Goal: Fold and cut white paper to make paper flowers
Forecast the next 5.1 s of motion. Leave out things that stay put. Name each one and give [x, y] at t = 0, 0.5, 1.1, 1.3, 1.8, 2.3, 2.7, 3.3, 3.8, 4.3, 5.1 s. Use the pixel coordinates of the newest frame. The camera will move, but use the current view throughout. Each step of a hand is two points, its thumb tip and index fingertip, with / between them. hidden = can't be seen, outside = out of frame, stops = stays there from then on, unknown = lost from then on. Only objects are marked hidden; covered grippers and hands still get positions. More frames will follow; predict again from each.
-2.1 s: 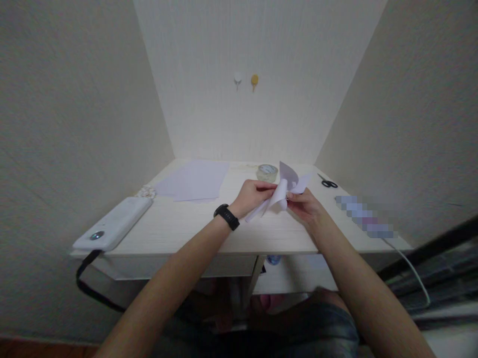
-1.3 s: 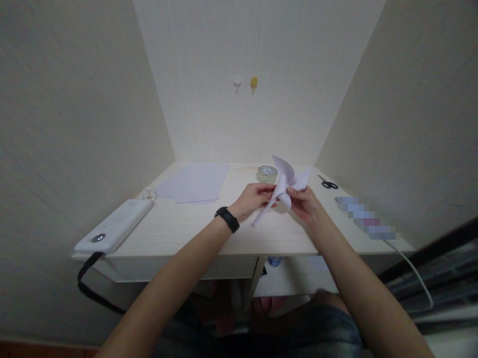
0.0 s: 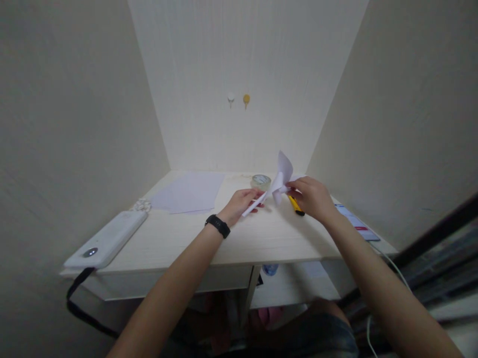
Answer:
white paper pinwheel flower: [279, 185] [285, 185] [257, 166] [252, 168] [285, 160] [271, 171] [274, 173] [298, 175] stops
roll of clear tape: [261, 182] [261, 182] [261, 182] [261, 182] [265, 179] [250, 186] [246, 187] [246, 187] [247, 187] [243, 190] [252, 188]
left hand: [261, 187]/[267, 195] [267, 209]/[271, 206] [265, 197]/[262, 196] [266, 198]/[262, 197] [264, 184]/[265, 177] [251, 193]/[245, 196] [249, 198]/[245, 197] [247, 196]/[244, 198] [242, 187]/[241, 185] [207, 182]/[208, 185] [210, 209]/[205, 214]
right hand: [290, 190]/[285, 188] [295, 189]/[293, 187] [267, 201]/[268, 200] [261, 204]/[260, 206] [291, 187]/[290, 188] [277, 187]/[279, 185] [282, 187]/[283, 186] [309, 189]/[308, 189] [307, 182]/[309, 181] [244, 197]/[240, 189] [260, 196]/[255, 192]

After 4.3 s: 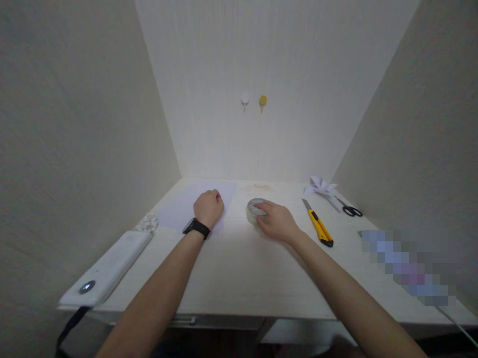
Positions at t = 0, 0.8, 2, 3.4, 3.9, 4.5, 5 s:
roll of clear tape: [257, 210] [268, 204] hidden [281, 228] stops
white paper sheet: [202, 197] [206, 204] [261, 213] [257, 220] [264, 230] [275, 240] [277, 243]
left hand: [217, 196]/[218, 198] [219, 229]/[214, 233] [236, 227]/[228, 233] [217, 207]/[237, 221] [239, 223]/[239, 220] [240, 225]/[238, 226] [240, 228]/[242, 219]
right hand: [258, 218]/[253, 207] [277, 213]/[271, 208] [264, 214]/[267, 206] [269, 244]/[257, 222] [278, 224]/[284, 202] [288, 239]/[283, 233] [292, 243]/[281, 226]

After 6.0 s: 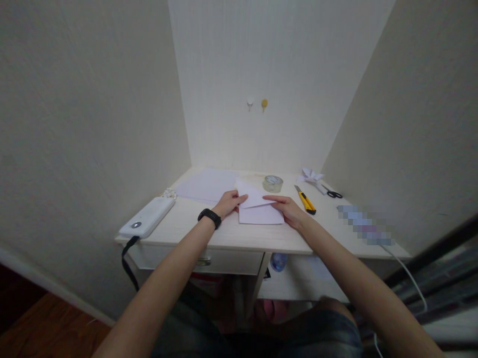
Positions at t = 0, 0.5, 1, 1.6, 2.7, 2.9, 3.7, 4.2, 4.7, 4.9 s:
white paper sheet: [258, 205] [258, 215] [255, 212] [256, 212] [259, 201] [259, 197] [259, 208] [260, 211] [260, 220] [260, 219]
left hand: [251, 194]/[244, 200] [255, 202]/[245, 202] [248, 199]/[248, 193] [248, 196]/[249, 193] [254, 184]/[253, 181] [257, 182]/[254, 175] [253, 189]/[254, 185] [255, 191]/[256, 188] [258, 198]/[258, 194] [259, 197]/[259, 194]
right hand: [270, 209]/[265, 199] [253, 198]/[252, 187] [257, 193]/[260, 188] [254, 199]/[259, 191] [258, 177]/[262, 175] [256, 176]/[261, 174] [255, 183]/[255, 185] [257, 183]/[261, 187] [259, 188]/[263, 191] [259, 189]/[263, 190]

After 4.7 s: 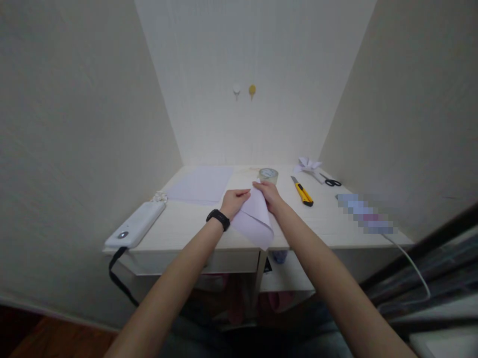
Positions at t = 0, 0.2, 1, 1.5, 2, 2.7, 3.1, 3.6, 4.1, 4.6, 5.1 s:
white paper sheet: [255, 217] [254, 216] [251, 206] [257, 208] [258, 209] [265, 218] [266, 216] [264, 216] [263, 216] [263, 217] [260, 206]
left hand: [251, 194]/[251, 190] [251, 193]/[252, 190] [241, 186]/[239, 185] [246, 188]/[244, 193] [248, 188]/[245, 193] [258, 195]/[253, 199] [258, 197]/[254, 200] [258, 195]/[255, 199] [258, 195]/[254, 199] [256, 194]/[252, 199] [250, 188]/[247, 193]
right hand: [251, 183]/[256, 186] [252, 185]/[256, 185] [248, 198]/[249, 188] [255, 202]/[252, 191] [252, 200]/[251, 196] [250, 184]/[259, 184] [250, 183]/[261, 186] [252, 179]/[258, 182] [255, 177]/[257, 179] [250, 180]/[260, 186] [249, 187]/[255, 191]

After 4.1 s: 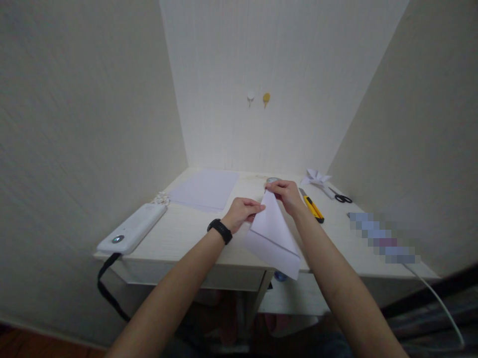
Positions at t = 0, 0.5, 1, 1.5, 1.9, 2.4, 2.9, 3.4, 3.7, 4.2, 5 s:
white paper sheet: [272, 231] [271, 231] [268, 219] [260, 192] [264, 160] [256, 169] [255, 170] [254, 174] [254, 174] [255, 173] [260, 169]
left hand: [268, 207]/[263, 210] [266, 206]/[260, 210] [259, 198]/[255, 203] [262, 168]/[257, 172] [270, 145]/[266, 151] [267, 155]/[262, 161] [267, 156]/[261, 161] [267, 155]/[263, 162] [268, 156]/[263, 161] [269, 153]/[263, 160] [268, 145]/[260, 151]
right hand: [266, 187]/[267, 189] [260, 189]/[269, 197] [258, 197]/[264, 201] [259, 185]/[262, 187] [270, 139]/[269, 137] [268, 141]/[270, 143] [271, 141]/[273, 145] [271, 141]/[272, 142] [272, 138]/[273, 143] [272, 137]/[270, 138] [265, 141]/[266, 152]

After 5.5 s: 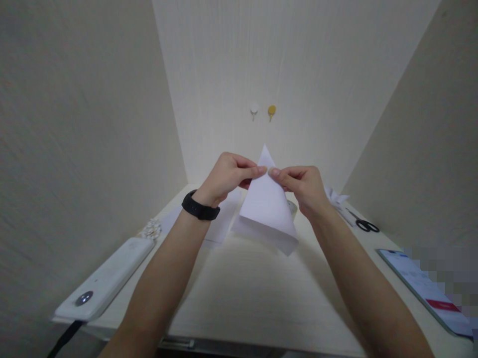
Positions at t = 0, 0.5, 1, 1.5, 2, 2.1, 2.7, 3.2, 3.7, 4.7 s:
white paper sheet: [265, 208] [261, 199] [253, 206] [234, 202] [232, 205] [235, 207] [244, 197] [269, 210] [279, 216] [282, 213]
left hand: [272, 171]/[262, 177] [264, 163]/[254, 170] [261, 155]/[253, 166] [236, 142]/[231, 154] [229, 141]/[228, 153] [230, 140]/[230, 154] [229, 135]/[232, 150] [268, 165]/[263, 171] [270, 189]/[265, 188] [263, 179]/[258, 181]
right hand: [269, 171]/[271, 184] [264, 173]/[266, 186] [253, 184]/[260, 196] [248, 194]/[258, 207] [252, 212]/[269, 220] [256, 213]/[275, 220] [284, 195]/[285, 194] [267, 193]/[272, 199] [268, 194]/[269, 198] [281, 198]/[283, 203]

